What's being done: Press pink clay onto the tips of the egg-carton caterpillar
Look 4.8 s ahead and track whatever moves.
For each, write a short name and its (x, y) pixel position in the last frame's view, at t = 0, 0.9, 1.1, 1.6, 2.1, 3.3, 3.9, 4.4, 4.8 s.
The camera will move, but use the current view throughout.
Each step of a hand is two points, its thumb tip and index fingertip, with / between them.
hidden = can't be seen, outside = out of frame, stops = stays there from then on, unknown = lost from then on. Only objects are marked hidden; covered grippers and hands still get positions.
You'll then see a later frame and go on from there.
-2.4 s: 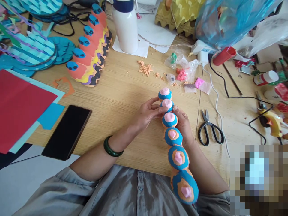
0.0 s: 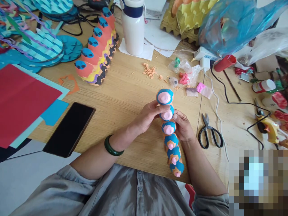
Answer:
blue and orange egg-carton caterpillar with pink clay tips: (170, 133) (169, 137) (170, 138) (170, 143) (171, 145) (173, 144) (174, 145) (173, 146) (174, 147)
left hand: (171, 104)/(168, 106) (165, 97)/(162, 104) (169, 99)/(166, 103) (171, 104)/(168, 97) (170, 105)/(169, 100) (175, 110)/(166, 102) (168, 100)/(168, 101) (179, 116)/(170, 101) (173, 106)/(171, 101)
right hand: (172, 113)/(170, 117) (176, 108)/(169, 114) (175, 109)/(170, 114) (171, 112)/(170, 108) (175, 111)/(172, 111) (173, 110)/(171, 111) (173, 110)/(171, 112) (173, 113)/(171, 113) (174, 112)/(172, 113)

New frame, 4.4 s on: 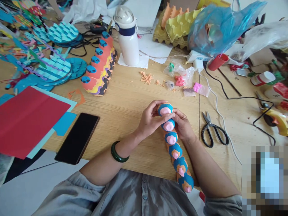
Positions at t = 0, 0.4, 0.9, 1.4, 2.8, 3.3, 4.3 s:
left hand: (176, 115)/(167, 103) (169, 106)/(168, 103) (171, 108)/(172, 101) (169, 106)/(170, 101) (165, 103)/(166, 103) (175, 116)/(168, 103) (167, 104)/(167, 101)

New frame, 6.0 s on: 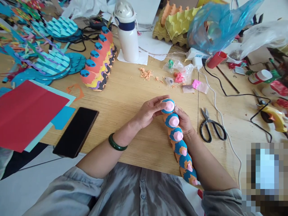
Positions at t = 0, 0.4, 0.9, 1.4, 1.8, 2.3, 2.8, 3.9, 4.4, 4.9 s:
blue and orange egg-carton caterpillar with pink clay tips: (179, 141) (177, 143) (174, 143) (175, 138) (175, 131) (170, 129) (163, 126) (167, 131) (166, 128) (163, 126)
left hand: (167, 101)/(168, 94) (165, 99)/(169, 96) (163, 101)/(163, 95) (170, 105)/(163, 89) (172, 104)/(166, 95) (174, 107)/(168, 100) (168, 100)/(165, 95) (172, 104)/(166, 94) (168, 102)/(166, 94) (167, 100)/(167, 96)
right hand: (173, 106)/(172, 110) (170, 109)/(168, 110) (163, 109)/(163, 112) (167, 104)/(167, 109) (177, 98)/(172, 102) (176, 99)/(172, 100) (169, 104)/(167, 108) (173, 103)/(169, 106) (172, 103)/(169, 106) (171, 103)/(169, 108)

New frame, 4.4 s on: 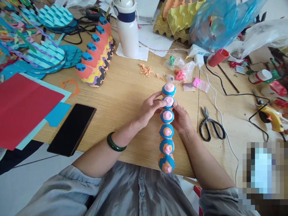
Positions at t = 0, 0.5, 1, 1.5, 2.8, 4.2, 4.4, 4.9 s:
blue and orange egg-carton caterpillar with pink clay tips: (167, 127) (164, 124) (160, 125) (162, 124) (164, 127) (167, 125) (169, 121) (173, 124)
left hand: (170, 101)/(168, 92) (168, 98)/(168, 93) (170, 102)/(167, 93) (165, 93)/(169, 94) (168, 97)/(166, 103) (164, 89)/(168, 97) (168, 95)/(168, 94) (173, 102)/(170, 107)
right hand: (174, 101)/(170, 104) (173, 102)/(170, 106) (170, 103)/(167, 107) (172, 101)/(170, 107) (169, 103)/(167, 109) (174, 100)/(171, 104) (179, 98)/(177, 102) (176, 100)/(172, 103)

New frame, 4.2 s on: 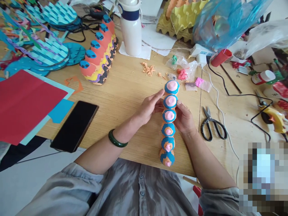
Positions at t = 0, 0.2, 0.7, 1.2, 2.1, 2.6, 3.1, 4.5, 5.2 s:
blue and orange egg-carton caterpillar with pink clay tips: (169, 123) (171, 120) (175, 123) (172, 123) (169, 123) (172, 121) (170, 121) (166, 125) (169, 122)
left hand: (166, 88)/(169, 96) (170, 93)/(170, 92) (175, 100)/(171, 105) (173, 98)/(171, 104) (172, 96)/(169, 103) (169, 95)/(171, 98) (174, 103)/(169, 88) (172, 99)/(172, 104) (174, 97)/(172, 96)
right hand: (176, 99)/(173, 103) (181, 97)/(178, 101) (178, 99)/(173, 102) (178, 99)/(176, 104) (176, 99)/(174, 103) (179, 97)/(176, 102) (179, 98)/(175, 102) (172, 101)/(170, 105) (177, 98)/(174, 102)

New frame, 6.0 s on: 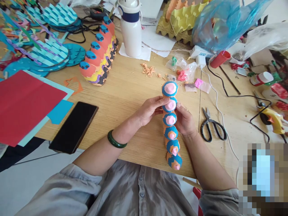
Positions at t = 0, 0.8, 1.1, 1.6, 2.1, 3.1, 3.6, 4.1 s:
blue and orange egg-carton caterpillar with pink clay tips: (171, 125) (169, 126) (170, 125) (172, 121) (173, 117) (171, 109) (170, 111) (168, 112)
left hand: (171, 97)/(169, 103) (171, 97)/(168, 102) (174, 101)/(170, 97) (168, 92)/(170, 97) (177, 108)/(176, 99) (174, 102)/(173, 93) (172, 100)/(171, 99) (173, 103)/(170, 101)
right hand: (177, 102)/(174, 105) (173, 103)/(171, 108) (175, 100)/(172, 105) (178, 98)/(174, 102) (184, 96)/(180, 102) (177, 99)/(175, 106) (174, 100)/(173, 108) (172, 102)/(172, 108)

